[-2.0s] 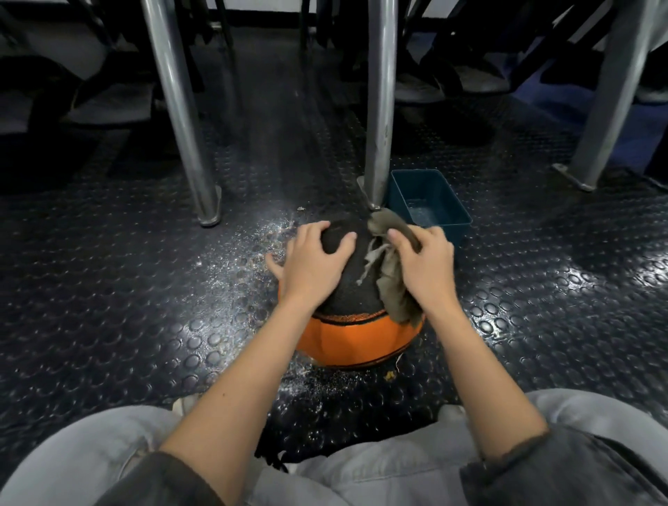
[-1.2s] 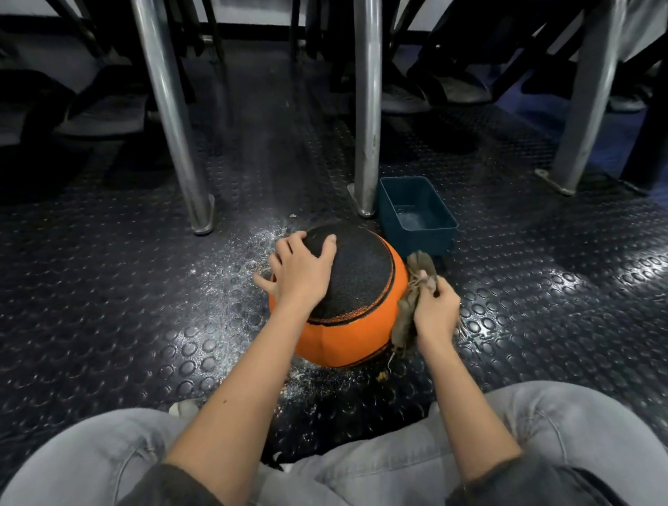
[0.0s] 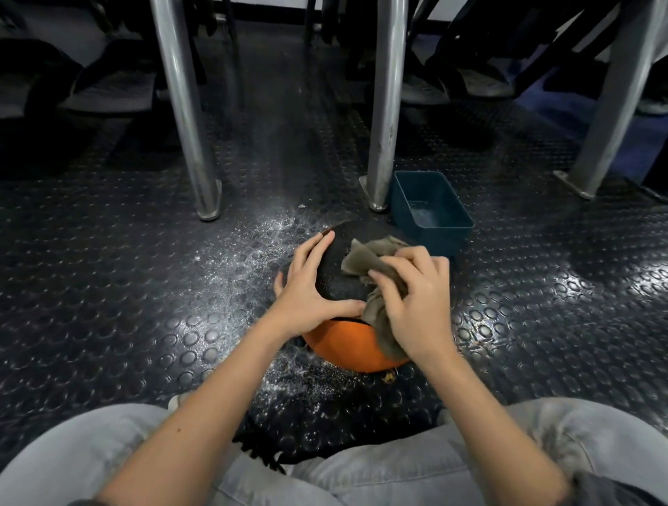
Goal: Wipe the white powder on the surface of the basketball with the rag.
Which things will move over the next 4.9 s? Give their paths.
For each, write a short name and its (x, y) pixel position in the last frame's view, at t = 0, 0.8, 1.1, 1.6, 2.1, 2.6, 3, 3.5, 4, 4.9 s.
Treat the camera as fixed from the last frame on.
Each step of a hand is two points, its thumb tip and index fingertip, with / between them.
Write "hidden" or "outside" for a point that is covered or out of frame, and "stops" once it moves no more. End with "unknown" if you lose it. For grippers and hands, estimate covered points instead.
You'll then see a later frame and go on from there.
orange and black ball: (359, 296) (372, 293) (372, 293) (373, 294) (368, 293) (373, 294) (372, 295) (374, 293) (369, 292) (375, 290)
olive-brown rag: (378, 284) (457, 238) (380, 267) (387, 233) (421, 270) (462, 300) (459, 306) (362, 316) (352, 319) (365, 298)
left hand: (372, 308)/(343, 230) (382, 305)/(348, 226) (382, 307)/(353, 231) (384, 308)/(351, 230) (378, 306)/(340, 227) (385, 305)/(350, 228) (382, 304)/(345, 228) (376, 274)/(358, 236) (361, 256)/(342, 269) (362, 269)/(360, 253)
right hand: (376, 265)/(376, 260) (472, 201)/(465, 200) (378, 257)/(373, 230) (420, 245)/(388, 232) (454, 287)/(423, 256) (480, 287)/(459, 258) (475, 295)/(450, 268) (426, 225)/(419, 207) (403, 233)/(392, 218) (407, 230)/(394, 218)

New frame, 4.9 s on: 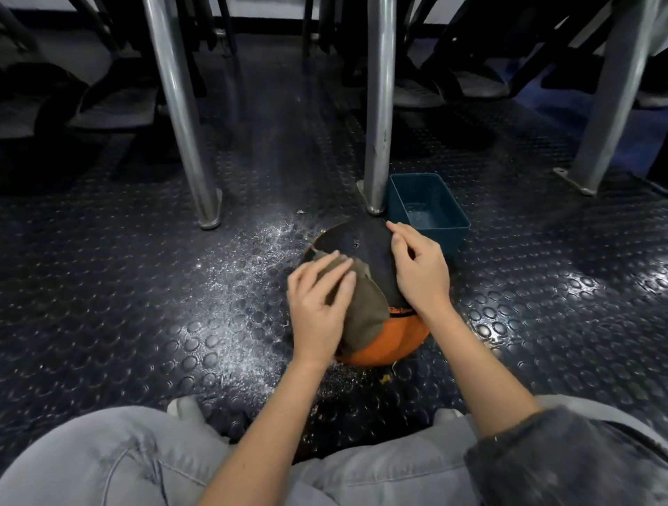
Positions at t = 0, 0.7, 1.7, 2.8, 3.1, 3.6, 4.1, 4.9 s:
orange and black ball: (367, 292) (366, 295) (346, 293) (351, 296) (350, 297) (352, 297) (348, 302) (346, 298)
olive-brown rag: (355, 299) (361, 270) (329, 258) (344, 270) (318, 280) (342, 276) (359, 266) (291, 207)
left hand: (351, 272)/(350, 256) (376, 235)/(370, 223) (334, 238)/(329, 226) (345, 240)/(345, 229) (311, 247)/(306, 235) (341, 244)/(337, 230) (359, 244)/(359, 234) (283, 193)/(290, 173)
right hand: (396, 232)/(384, 220) (394, 241)/(385, 224) (368, 239)/(366, 221) (375, 243)/(372, 226) (373, 243)/(371, 227) (378, 244)/(376, 226) stops

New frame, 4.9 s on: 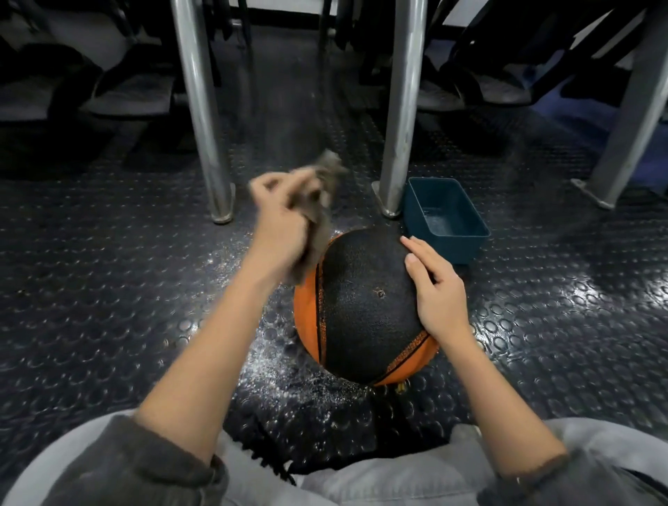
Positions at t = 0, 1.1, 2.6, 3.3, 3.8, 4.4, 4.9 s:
olive-brown rag: (317, 209) (365, 253) (430, 290) (417, 288) (338, 237) (366, 234) (382, 243)
left hand: (311, 194)/(318, 173) (388, 268)/(367, 227) (411, 276)/(424, 279) (422, 308)/(421, 304) (325, 197)/(323, 192) (395, 291)/(328, 202) (399, 305)/(335, 212)
right hand: (407, 253)/(402, 233) (412, 254)/(405, 237) (415, 246)/(406, 235) (422, 242)/(414, 233) (421, 235)/(400, 233) (376, 238)/(375, 219) (367, 236)/(371, 226)

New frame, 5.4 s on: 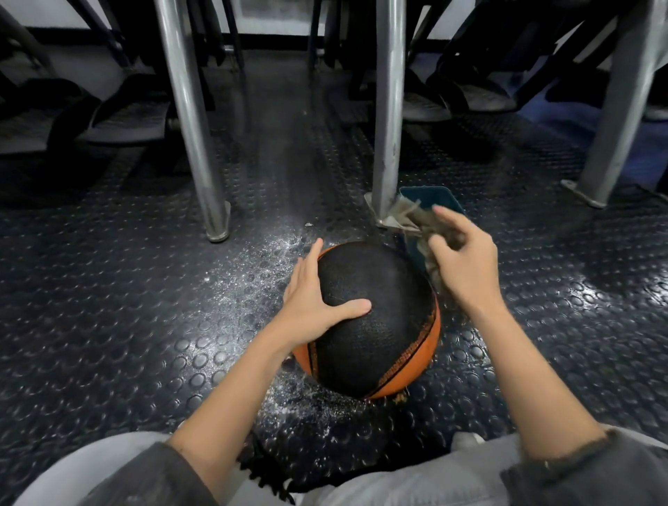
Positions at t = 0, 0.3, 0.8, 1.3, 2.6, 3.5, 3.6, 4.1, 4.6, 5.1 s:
orange and black ball: (365, 319) (366, 319) (363, 318) (364, 317) (360, 313) (360, 306) (365, 308) (371, 317) stops
olive-brown rag: (426, 232) (404, 259) (427, 270) (414, 266) (396, 292) (411, 284) (424, 288) (393, 249) (441, 276) (377, 260)
left hand: (375, 304)/(326, 233) (378, 303)/(327, 236) (371, 299)/(321, 238) (372, 296)/(324, 237) (363, 284)/(314, 235) (369, 277)/(319, 233) (373, 278)/(324, 232) (380, 301)/(340, 243) (378, 308)/(339, 244) (385, 308)/(342, 242)
right hand: (434, 236)/(430, 205) (425, 264)/(405, 242) (450, 270)/(429, 257) (415, 261)/(410, 247) (421, 284)/(398, 265) (429, 287)/(408, 269) (443, 293)/(424, 273) (393, 253)/(386, 220) (441, 280)/(428, 265) (383, 247)/(364, 239)

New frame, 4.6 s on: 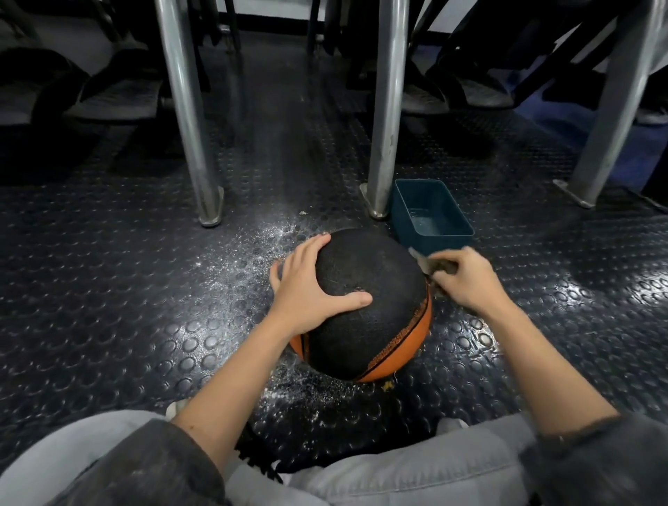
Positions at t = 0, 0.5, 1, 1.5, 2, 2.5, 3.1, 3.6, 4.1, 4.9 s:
orange and black ball: (359, 305) (361, 304) (368, 306) (367, 306) (364, 303) (360, 298) (365, 297) (362, 290) (356, 284) (352, 284)
olive-brown rag: (433, 267) (372, 248) (407, 221) (416, 246) (362, 241) (410, 239) (441, 279) (426, 290) (399, 269) (375, 264)
left hand: (372, 295)/(334, 231) (378, 295)/(338, 230) (384, 304)/(345, 233) (383, 303)/(344, 232) (382, 296)/(335, 230) (374, 272)/(320, 231) (375, 331)/(350, 228) (375, 309)/(354, 221) (364, 291)/(351, 226) (364, 317)/(351, 223)
right hand: (433, 271)/(421, 256) (378, 236)/(359, 227) (418, 216)/(400, 199) (422, 252)/(407, 242) (370, 227)/(350, 218) (418, 234)/(404, 216) (448, 279)/(442, 259) (438, 300)/(434, 277) (407, 281)/(400, 254) (374, 282)/(383, 244)

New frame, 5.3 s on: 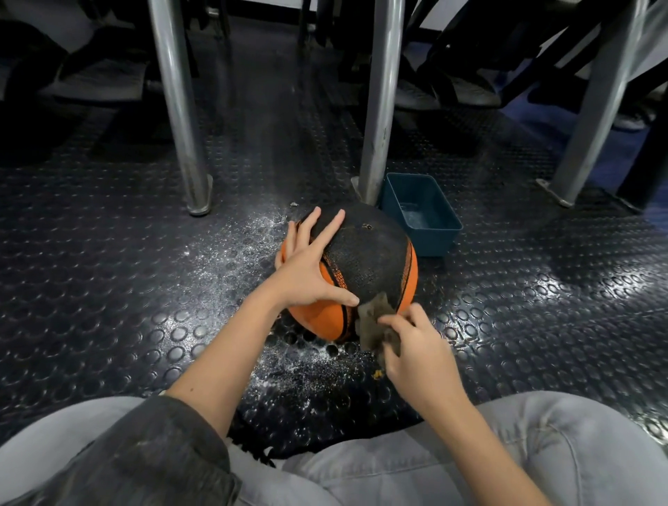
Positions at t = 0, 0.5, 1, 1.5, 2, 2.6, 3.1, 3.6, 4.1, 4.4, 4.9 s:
olive-brown rag: (377, 324) (351, 261) (397, 304) (368, 314) (363, 255) (344, 303) (366, 331) (439, 277) (393, 212) (386, 224) (403, 222)
left hand: (358, 300)/(346, 208) (348, 311)/(339, 207) (349, 313)/(342, 206) (355, 316)/(332, 207) (358, 315)/(332, 206) (332, 228)/(336, 205) (336, 229)/(351, 208) (335, 211)/(348, 206) (351, 272)/(303, 194) (354, 274)/(294, 193) (341, 311)/(298, 227)
right hand: (386, 338)/(380, 315) (362, 274)/(350, 243) (410, 302)/(388, 271) (383, 343)/(364, 312) (378, 263)/(359, 233) (365, 314)/(344, 286) (382, 338)/(364, 316) (429, 264)/(424, 257) (382, 202)/(384, 177) (362, 224)/(370, 196) (387, 229)/(388, 203)

